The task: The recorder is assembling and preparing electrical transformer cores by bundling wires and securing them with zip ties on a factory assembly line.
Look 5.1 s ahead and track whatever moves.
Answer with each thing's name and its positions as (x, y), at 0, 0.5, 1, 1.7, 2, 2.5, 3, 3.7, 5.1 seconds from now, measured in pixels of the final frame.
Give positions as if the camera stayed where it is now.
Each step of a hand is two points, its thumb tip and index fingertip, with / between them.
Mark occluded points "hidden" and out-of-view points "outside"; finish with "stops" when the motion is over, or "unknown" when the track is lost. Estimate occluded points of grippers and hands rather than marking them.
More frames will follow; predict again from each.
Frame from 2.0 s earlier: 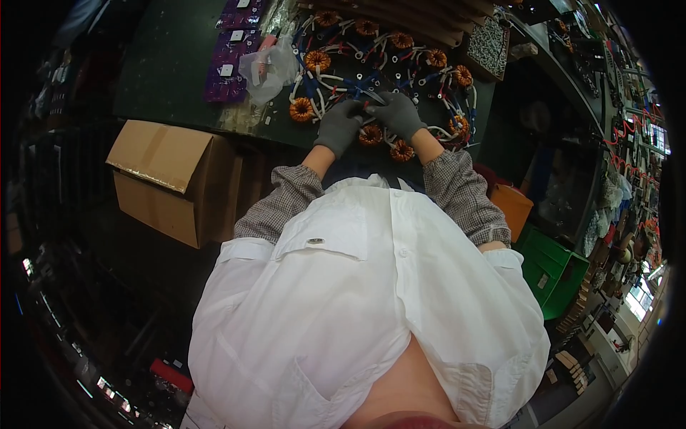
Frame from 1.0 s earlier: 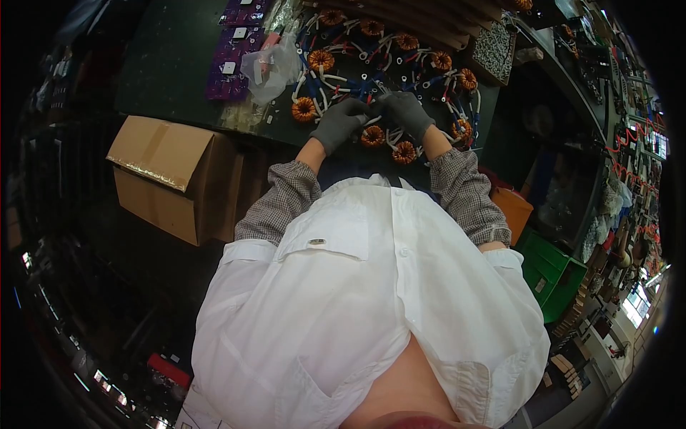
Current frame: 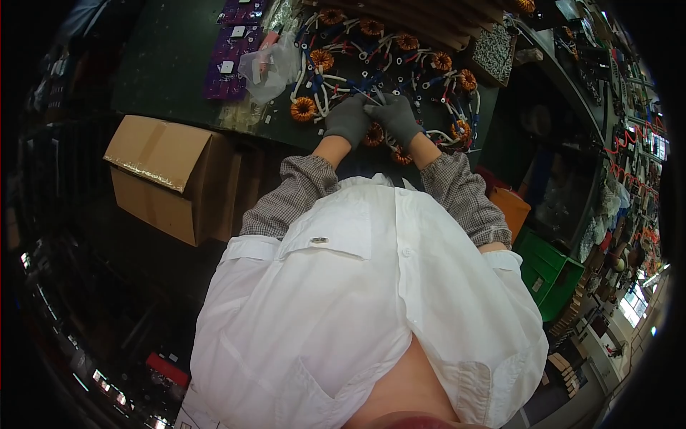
copper toroidal coil with wire leads: (322, 60) (320, 59) (319, 68) (318, 80) stops
bunch of pale zip ties: (378, 97) (389, 74) (382, 75) (396, 82) (387, 73) (380, 74) (377, 65) (373, 59) (366, 60)
left hand: (368, 110)/(365, 99) (328, 74)/(337, 63) (336, 89)/(338, 82) (343, 76)/(348, 62) (334, 71)/(342, 58) (343, 78)/(341, 60) (345, 75)/(345, 61) (346, 75)/(344, 61) (337, 66)/(341, 63)
right hand: (365, 106)/(366, 102) (381, 80)/(384, 80) (374, 78)/(375, 82) (387, 84)/(386, 90) (376, 75)/(375, 76) (366, 76)/(367, 81) (361, 67)/(366, 73) (357, 67)/(361, 69) (355, 62)/(358, 73)

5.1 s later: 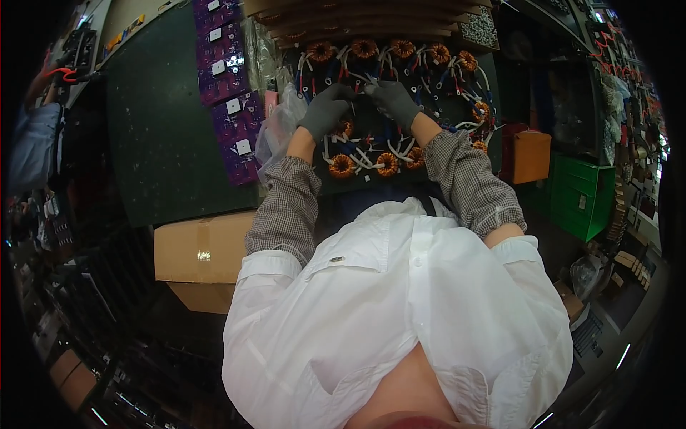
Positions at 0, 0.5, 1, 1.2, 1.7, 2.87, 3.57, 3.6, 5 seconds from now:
copper toroidal coil with wire leads: (320, 51) (320, 51) (320, 51) (320, 51) (324, 52) (322, 74) stops
bunch of pale zip ties: (372, 80) (378, 80) (377, 90) (391, 74) (382, 72) (351, 75) (350, 71) (353, 71) (359, 66)
left hand: (350, 99)/(350, 93) (355, 102)/(351, 98) (363, 101)/(362, 90) (340, 86)/(343, 74) (325, 68)/(319, 54) (344, 89)/(338, 74) (343, 86)/(338, 72) (343, 86)/(337, 72) (339, 89)/(338, 83)
right hand: (364, 87)/(369, 95) (366, 87)/(369, 93) (362, 99)/(363, 99) (379, 82)/(382, 80) (374, 79)/(382, 73) (349, 86)/(355, 79) (346, 83)/(354, 76) (348, 82)/(356, 77) (349, 74)/(349, 78)

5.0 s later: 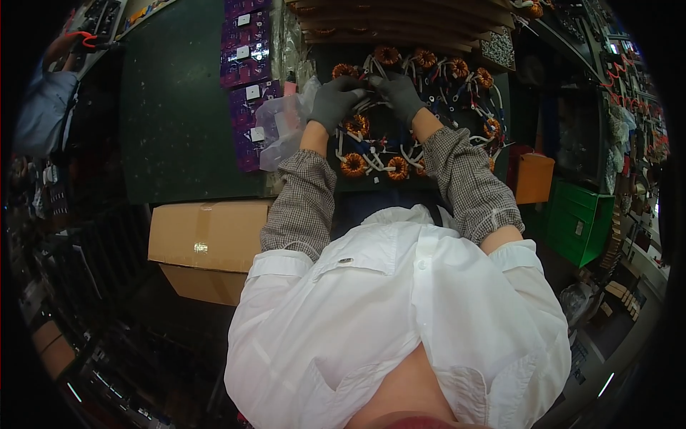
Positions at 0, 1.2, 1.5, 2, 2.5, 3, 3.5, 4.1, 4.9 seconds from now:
copper toroidal coil with wire leads: (386, 56) (386, 56) (386, 56) (382, 59) (379, 72) stops
bunch of pale zip ties: (381, 71) (371, 75) (414, 68) (440, 95) (456, 84) (451, 87) (432, 85) (425, 76) (412, 68)
left hand: (359, 90)/(358, 85) (361, 85)/(356, 73) (368, 100)/(360, 96) (370, 79)/(375, 70) (390, 92)/(395, 78) (400, 93)/(387, 74) (402, 95)/(388, 77) (398, 91)/(383, 75) (399, 88)/(392, 72)
right hand: (370, 77)/(369, 81) (363, 87)/(362, 83) (407, 73)/(404, 76) (428, 95)/(426, 97) (439, 84)/(437, 85) (437, 85)/(436, 88) (418, 90)/(420, 92) (413, 85)/(415, 87) (404, 81)/(409, 79)

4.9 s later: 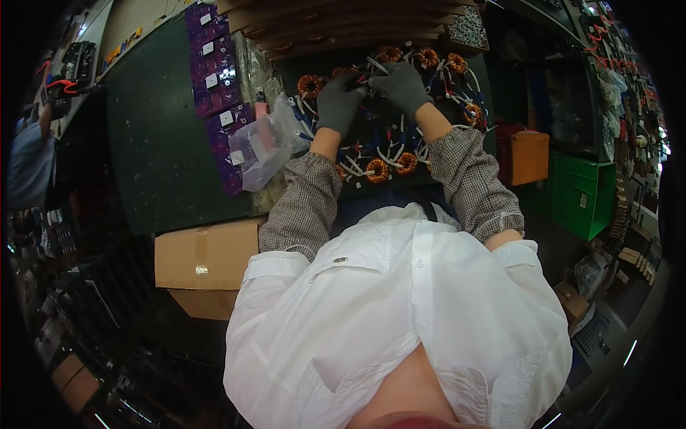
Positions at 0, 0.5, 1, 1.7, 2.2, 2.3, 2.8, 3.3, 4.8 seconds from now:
copper toroidal coil with wire leads: (389, 55) (389, 55) (389, 55) (389, 55) (389, 55) (389, 55) (389, 55) (389, 55) (390, 75)
bunch of pale zip ties: (378, 66) (377, 68) (372, 67) (371, 68) (375, 64) (375, 64) (380, 66) (379, 76) (456, 79)
left hand: (367, 89)/(358, 73) (365, 89)/(358, 73) (352, 88)/(353, 71) (356, 98)/(359, 97) (343, 83)/(352, 83) (343, 86)/(353, 83) (355, 86)/(357, 84) (363, 89)/(358, 76) (402, 101)/(409, 90)
right hand: (371, 81)/(377, 78) (368, 81)/(369, 78) (364, 79)/(368, 76) (353, 82)/(366, 73) (366, 73)/(367, 75) (366, 74)/(367, 76) (371, 72)/(373, 77) (364, 84)/(363, 82) (438, 79)/(435, 75)

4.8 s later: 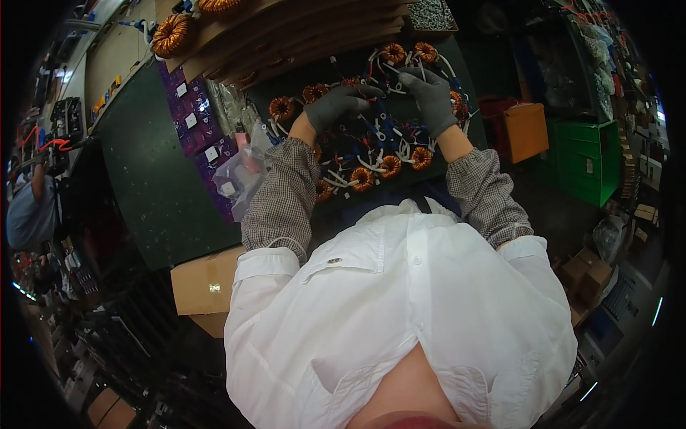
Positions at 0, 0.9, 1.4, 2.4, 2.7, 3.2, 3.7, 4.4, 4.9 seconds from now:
copper toroidal coil with wire leads: (392, 54) (392, 54) (392, 54) (392, 54) (392, 54) (392, 54) (392, 54) (385, 74) (383, 74)
bunch of pale zip ties: (421, 72) (405, 92) (394, 84) (391, 79) (390, 78) (383, 94) (423, 88) (431, 93) (406, 87)
left hand: (370, 107)/(378, 93) (371, 106)/(368, 87) (369, 102)/(367, 83) (369, 104)/(367, 96) (363, 100)/(360, 97) (369, 103)/(362, 89) (376, 75)/(378, 68) (393, 95)/(395, 81) (393, 92)/(388, 75)
right hand: (403, 76)/(400, 72) (392, 101)/(392, 102) (381, 93)/(383, 91) (379, 88)/(376, 88) (379, 87)/(377, 87) (368, 106)/(367, 103) (425, 94)/(418, 94) (426, 93)/(424, 93) (399, 88)/(400, 88)

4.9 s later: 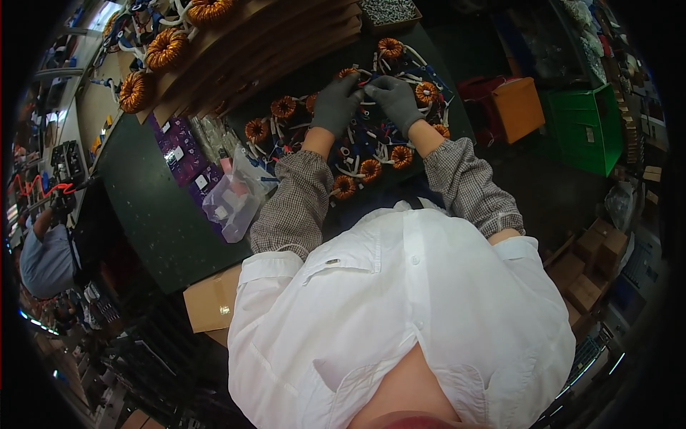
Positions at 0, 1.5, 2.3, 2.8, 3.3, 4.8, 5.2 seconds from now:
bunch of pale zip ties: (376, 86) (369, 74) (367, 74) (369, 75) (369, 76) hidden hidden
translucent plastic bag: (234, 201) (234, 201) (234, 201) (234, 201) (234, 201) (250, 180) (249, 185)
left hand: (363, 93)/(356, 77) (359, 88)/(351, 71) (348, 86)/(349, 90) (350, 90)/(348, 86) (349, 88)/(347, 86) (261, 172)/(243, 157) (259, 174)/(242, 159)
right hand: (368, 89)/(370, 88) (367, 83)/(369, 80) (359, 80)/(359, 75) (363, 77)/(360, 74) (362, 79)/(359, 77) (358, 108)/(355, 106) (278, 183)/(264, 166)

